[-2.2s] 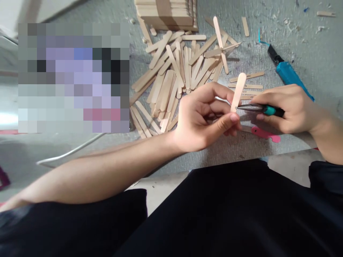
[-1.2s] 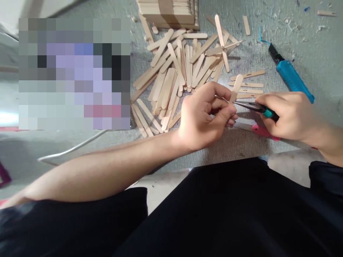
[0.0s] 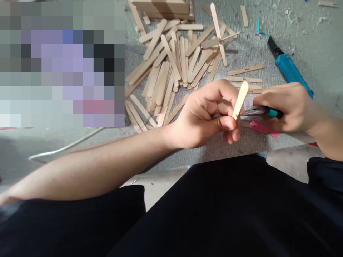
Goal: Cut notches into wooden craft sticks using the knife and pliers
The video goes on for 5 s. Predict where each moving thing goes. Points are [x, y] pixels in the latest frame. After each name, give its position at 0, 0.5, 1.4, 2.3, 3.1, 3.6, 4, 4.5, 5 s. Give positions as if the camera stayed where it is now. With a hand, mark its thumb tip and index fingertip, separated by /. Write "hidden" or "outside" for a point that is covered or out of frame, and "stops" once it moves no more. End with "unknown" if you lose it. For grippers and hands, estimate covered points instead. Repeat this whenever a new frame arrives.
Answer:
notched wooden craft stick: [238, 109] [235, 105] [219, 70] [221, 73] [228, 79] [234, 81] stops
teal-handled needle-nose pliers: [269, 111] [265, 112] [271, 81] [270, 69] stops
small pink-handled knife: [257, 126] [257, 126] [257, 126] [257, 126] [262, 94] [255, 91] [248, 91] stops
left hand: [253, 127]/[231, 113] [251, 121]/[235, 115] [227, 85]/[222, 79] [226, 75]/[222, 83] [234, 90]/[227, 88] [233, 98]/[234, 88] [236, 99]/[236, 86] [238, 100]/[235, 86] [234, 96]/[235, 84]
right hand: [253, 122]/[255, 116] [250, 121]/[249, 116] [261, 89]/[251, 82] [254, 94]/[261, 81] [261, 101]/[267, 103] [248, 96]/[242, 94] [247, 94]/[239, 91] [248, 95]/[241, 92] [250, 94]/[246, 94]

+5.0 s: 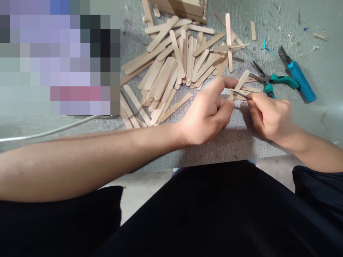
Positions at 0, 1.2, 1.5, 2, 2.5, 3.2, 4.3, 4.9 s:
notched wooden craft stick: [237, 89] [237, 112] [229, 118] [229, 113] [229, 112] [232, 117] [227, 117] [228, 116]
small pink-handled knife: [249, 99] [274, 108] [254, 118] [248, 120] [246, 118] hidden [248, 128] [245, 127]
left hand: [236, 102]/[238, 91] [233, 115]/[236, 118] [221, 115]/[229, 118] [224, 109]/[226, 106] [226, 109]/[226, 107] [219, 116]/[221, 117] [217, 124]/[219, 129] [219, 123]/[221, 130]
right hand: [250, 102]/[245, 102] [263, 109]/[259, 109] [252, 118]/[255, 122] [245, 119]/[242, 122] [241, 116]/[244, 122] [238, 123]/[241, 136] [243, 131]/[238, 129] [242, 131]/[236, 127]

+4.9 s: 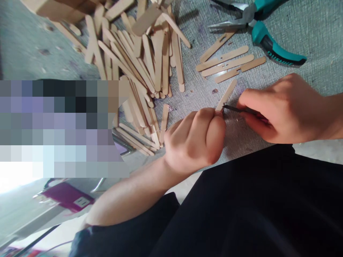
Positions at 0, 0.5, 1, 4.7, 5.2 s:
small pink-handled knife: [248, 111] [248, 111] [248, 110] [236, 109] [236, 109]
right hand: [248, 115]/[239, 111] [248, 115]/[241, 110] [251, 114]/[242, 112] [239, 93]/[259, 105] [239, 96]/[257, 104]

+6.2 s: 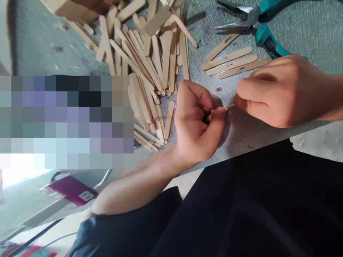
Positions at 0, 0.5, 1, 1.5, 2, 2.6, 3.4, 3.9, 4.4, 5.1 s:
notched wooden craft stick: [226, 108] [227, 109] [227, 110] [227, 111] [227, 111] [227, 114] [231, 111] [232, 111] [223, 94] [234, 96]
small pink-handled knife: hidden hidden hidden [240, 108] [239, 108] [242, 109] [242, 112] [244, 111] [255, 102] [259, 88]
right hand: [244, 91]/[258, 105] [242, 94]/[260, 108] [254, 86]/[267, 107] [248, 88]/[269, 108] [243, 93]/[273, 105] [248, 104]/[257, 110] [242, 115]/[257, 116] [242, 115]/[259, 116] [246, 103]/[262, 111] [248, 95]/[252, 100]

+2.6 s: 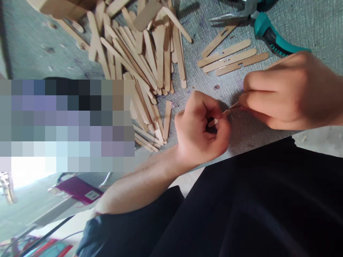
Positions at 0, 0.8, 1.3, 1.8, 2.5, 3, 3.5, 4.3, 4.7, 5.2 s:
notched wooden craft stick: [227, 112] [231, 109] [231, 109] [222, 92] [234, 93] [233, 94] [232, 96] [231, 100] stops
small pink-handled knife: [242, 107] [242, 110] [244, 109] [256, 99] [259, 84] [256, 84] [246, 94] [252, 99] stops
left hand: [224, 118]/[216, 122] [230, 123]/[210, 141] [227, 122]/[207, 137] [218, 100]/[206, 96] [226, 94]/[227, 101] [230, 87]/[220, 87] unknown
right hand: [249, 101]/[258, 108] [242, 113]/[258, 114] [242, 113]/[260, 114] [246, 100]/[263, 109] [248, 92]/[253, 97] [245, 90]/[247, 95] [247, 94]/[254, 93] [249, 97]/[252, 101] [250, 98]/[255, 104] [252, 98]/[255, 102]

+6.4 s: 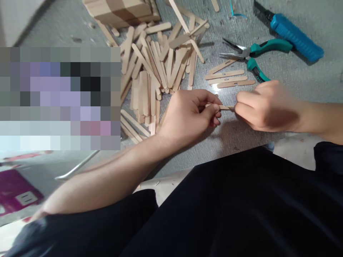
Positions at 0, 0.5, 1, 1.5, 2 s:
notched wooden craft stick: [225, 108] [244, 119] [234, 106] [224, 96] [227, 101]
small pink-handled knife: [254, 108] [265, 102] [257, 100] [250, 98] [245, 102]
right hand: [241, 105]/[245, 114] [259, 116]/[267, 117] [247, 101]/[247, 107] [237, 99]/[234, 100] [239, 103]/[231, 104]

